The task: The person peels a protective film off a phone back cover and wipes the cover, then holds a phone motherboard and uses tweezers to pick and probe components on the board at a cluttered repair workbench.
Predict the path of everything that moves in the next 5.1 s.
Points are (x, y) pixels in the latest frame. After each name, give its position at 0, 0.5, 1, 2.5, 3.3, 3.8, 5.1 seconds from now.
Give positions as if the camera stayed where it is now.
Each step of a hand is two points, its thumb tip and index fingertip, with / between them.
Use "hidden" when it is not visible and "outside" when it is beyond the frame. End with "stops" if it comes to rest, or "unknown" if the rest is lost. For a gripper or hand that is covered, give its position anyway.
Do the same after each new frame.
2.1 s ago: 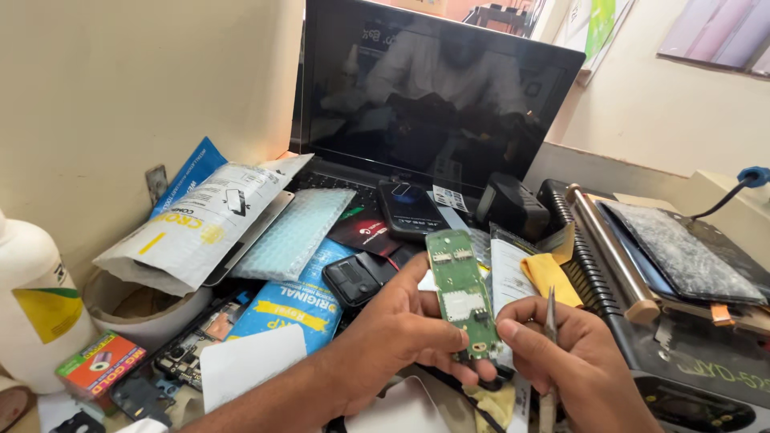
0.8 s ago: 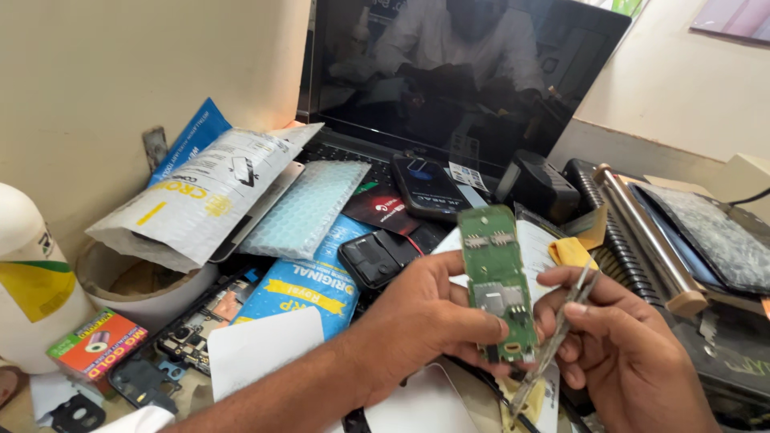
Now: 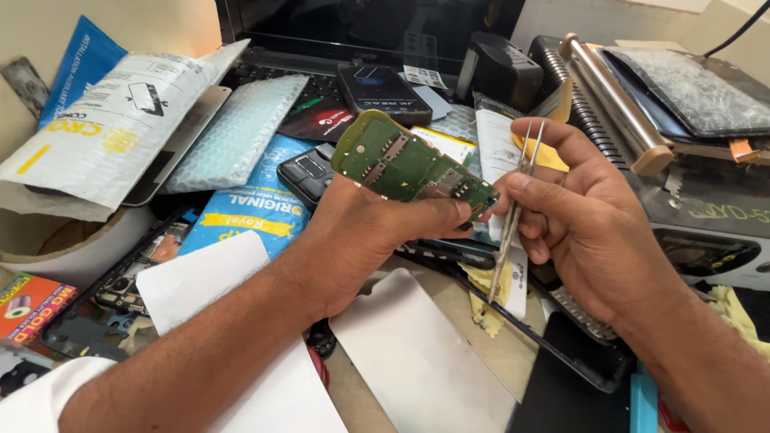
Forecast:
green phone motherboard: (415, 170) (420, 162) (416, 166) (425, 161) (427, 172) (433, 171) (418, 186)
metal tweezers: (514, 210) (514, 209) (514, 212) (514, 208) (515, 206) (515, 206) (497, 241)
left hand: (463, 212)/(471, 184) (471, 209)/(468, 175) (473, 208)/(471, 154) (383, 95)/(449, 123) (397, 117)/(451, 130) (429, 158)/(446, 123) (422, 180)/(440, 138)
right hand: (518, 179)/(515, 130) (520, 179)/(512, 132) (523, 176)/(512, 130) (523, 175)/(512, 131) (524, 174)/(516, 130) (524, 173)/(516, 131) (495, 200)/(486, 198)

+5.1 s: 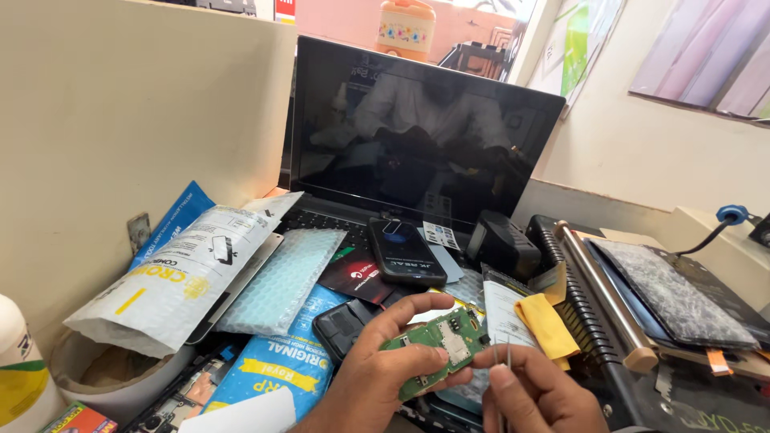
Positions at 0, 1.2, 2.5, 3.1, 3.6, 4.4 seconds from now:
green phone motherboard: (431, 351) (442, 365) (442, 365) (441, 364) (456, 381) outside
metal tweezers: (503, 409) (518, 406) (516, 393) (538, 399) (557, 404) outside
left hand: (436, 351)/(452, 306) (438, 380)/(481, 324) (435, 374)/(482, 328) (437, 376)/(476, 328) (449, 382)/(486, 335) (448, 418)/(526, 416)
right hand: (501, 365)/(492, 359) (499, 359)/(505, 353) (495, 359)/(501, 353) (505, 364)/(506, 358) (538, 341)/(516, 347) outside/(537, 426)

